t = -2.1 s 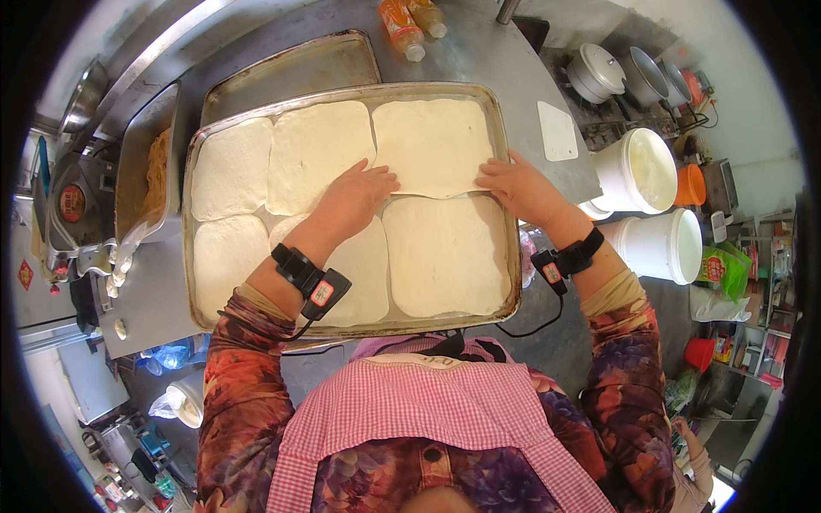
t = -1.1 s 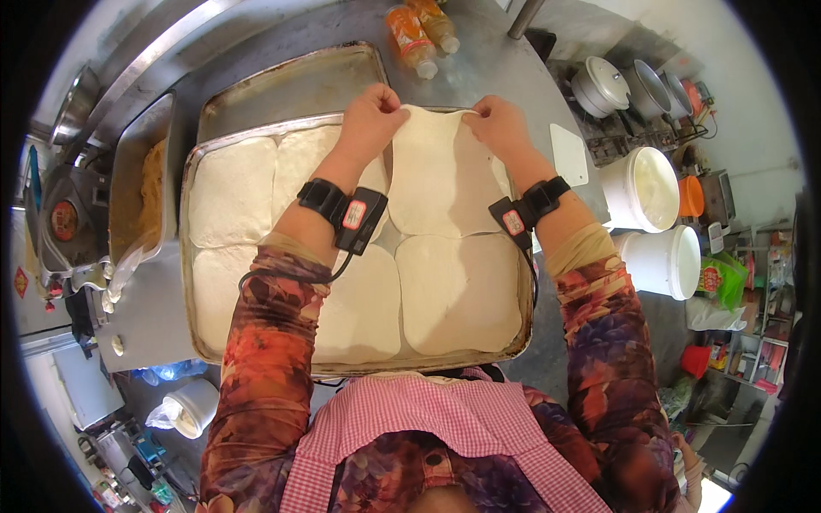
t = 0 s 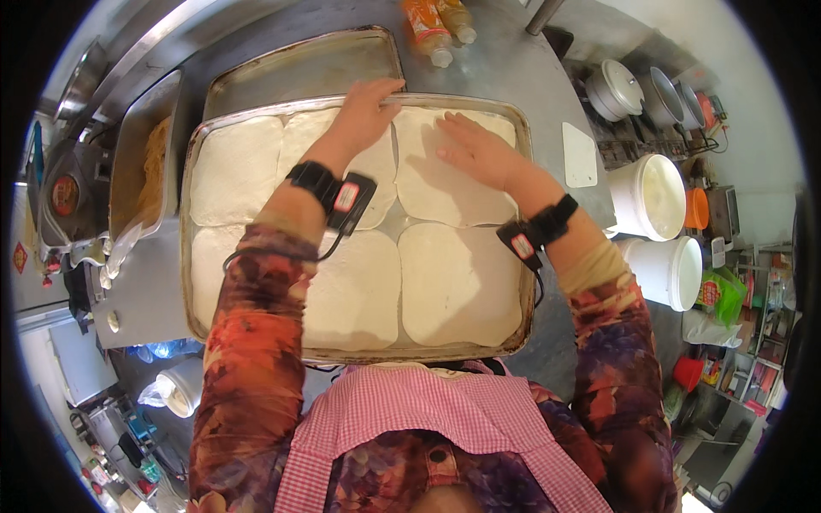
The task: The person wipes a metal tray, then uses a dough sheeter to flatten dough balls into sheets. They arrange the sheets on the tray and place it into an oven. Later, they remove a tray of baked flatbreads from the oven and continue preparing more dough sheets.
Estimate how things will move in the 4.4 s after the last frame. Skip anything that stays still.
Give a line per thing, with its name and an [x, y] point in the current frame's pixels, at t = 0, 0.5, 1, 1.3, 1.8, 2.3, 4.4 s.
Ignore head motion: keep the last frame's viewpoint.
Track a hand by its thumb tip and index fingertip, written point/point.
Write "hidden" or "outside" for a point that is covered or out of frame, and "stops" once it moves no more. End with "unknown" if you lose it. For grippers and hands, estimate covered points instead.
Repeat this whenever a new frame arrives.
left hand: [399, 113]/[401, 90] [401, 203]/[392, 158] [395, 214]/[406, 207] [393, 235]/[402, 212] [457, 250]/[468, 208] [503, 238]/[514, 202] [408, 335]/[421, 327]
right hand: [436, 157]/[438, 123] [409, 205]/[405, 160] [508, 234]/[510, 202] [514, 230]/[520, 198] [524, 224]/[529, 190] [526, 221]/[525, 184] [462, 337]/[457, 322]

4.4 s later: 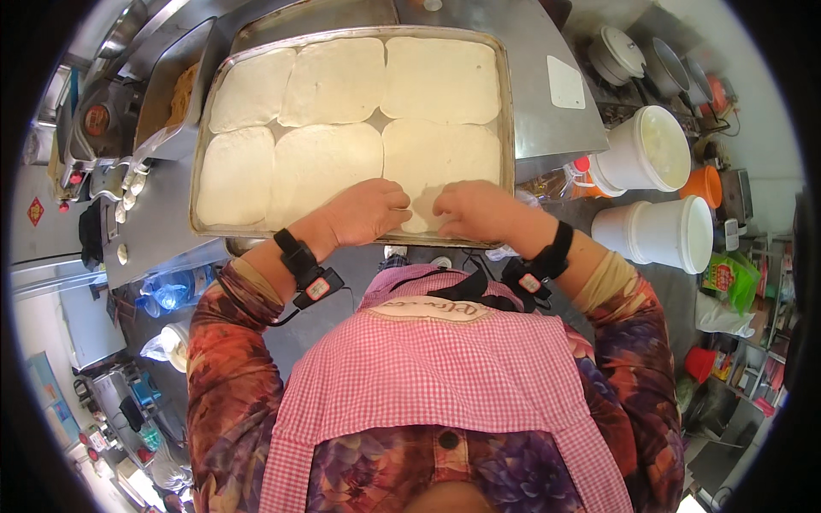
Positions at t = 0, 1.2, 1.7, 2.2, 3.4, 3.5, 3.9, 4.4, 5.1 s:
flat dough sheet: [236, 176] [236, 176] [236, 176] [236, 176] [236, 176] [236, 176] [258, 165] [254, 170] [252, 163]
left hand: [393, 224]/[406, 216] [360, 249]/[373, 216] [357, 257]/[369, 234] [360, 254]/[372, 235] [304, 170]/[294, 121] [305, 165]/[296, 121] [234, 130]/[232, 129] [274, 155]/[276, 120] [305, 118]/[304, 117]
right hand: [447, 228]/[443, 214] [398, 134]/[420, 104] [392, 87]/[422, 56] [408, 159]/[416, 125] [418, 246]/[403, 229] stops

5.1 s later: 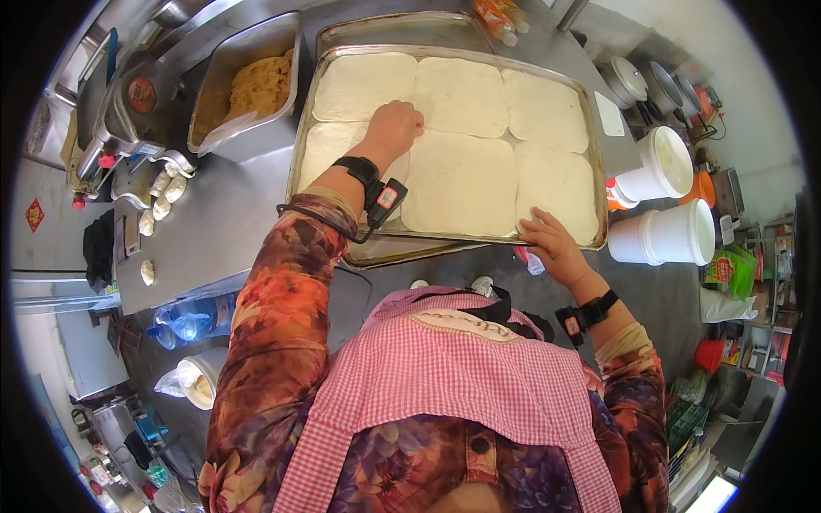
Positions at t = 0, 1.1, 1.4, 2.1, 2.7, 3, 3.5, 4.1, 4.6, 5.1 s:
left hand: [417, 129]/[415, 129] [357, 240]/[361, 222] [354, 236]/[358, 220] [351, 240]/[360, 226] [351, 238]/[358, 224] [355, 238]/[359, 226] [357, 234]/[356, 225] [356, 198]/[358, 203] [521, 409]/[512, 410] [585, 469]/[584, 465]
right hand: [531, 253]/[524, 239] [402, 223]/[398, 223] [386, 228]/[378, 227] [469, 156]/[479, 134] [516, 250]/[518, 215] [518, 241]/[515, 216] [565, 263]/[565, 252] [550, 408]/[555, 402] outside outside

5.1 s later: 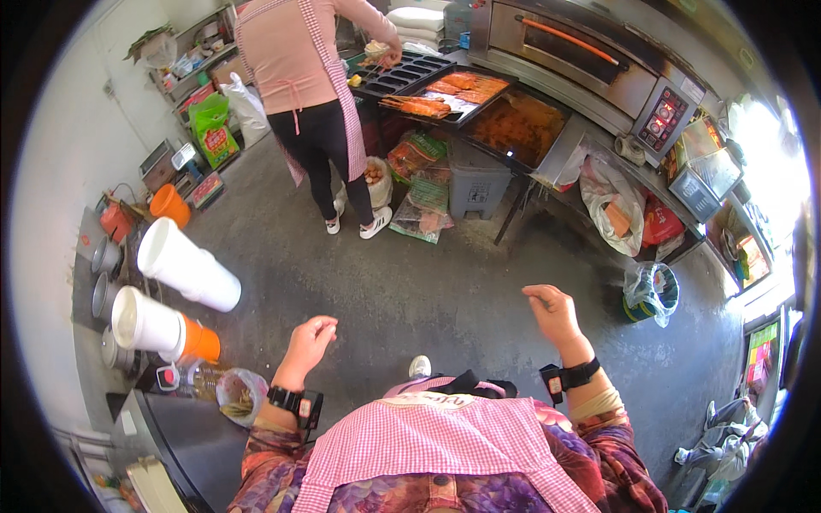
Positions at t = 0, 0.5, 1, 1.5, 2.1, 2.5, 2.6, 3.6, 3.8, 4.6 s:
bunch of orange meat skewers: [418, 105] [418, 105] [418, 105] [424, 127] [426, 129] [421, 120] [417, 124] [420, 127] [414, 112] [505, 90]
left hand: [331, 327]/[335, 323] [405, 171]/[403, 170] [401, 103]/[401, 102] [400, 104]/[400, 106] [402, 113]/[402, 112] [392, 105]/[393, 106] [389, 108]/[391, 108] [389, 114]/[390, 113] [382, 101]/[384, 100] [461, 92]/[464, 92]
right hand: [533, 299]/[527, 292] [558, 210]/[552, 205] [548, 171]/[544, 166] [530, 163]/[527, 161] [521, 159]/[518, 156] [518, 155]/[516, 153] [516, 155]/[514, 153] [517, 155]/[515, 155] [521, 156]/[520, 156] [574, 218]/[574, 212]

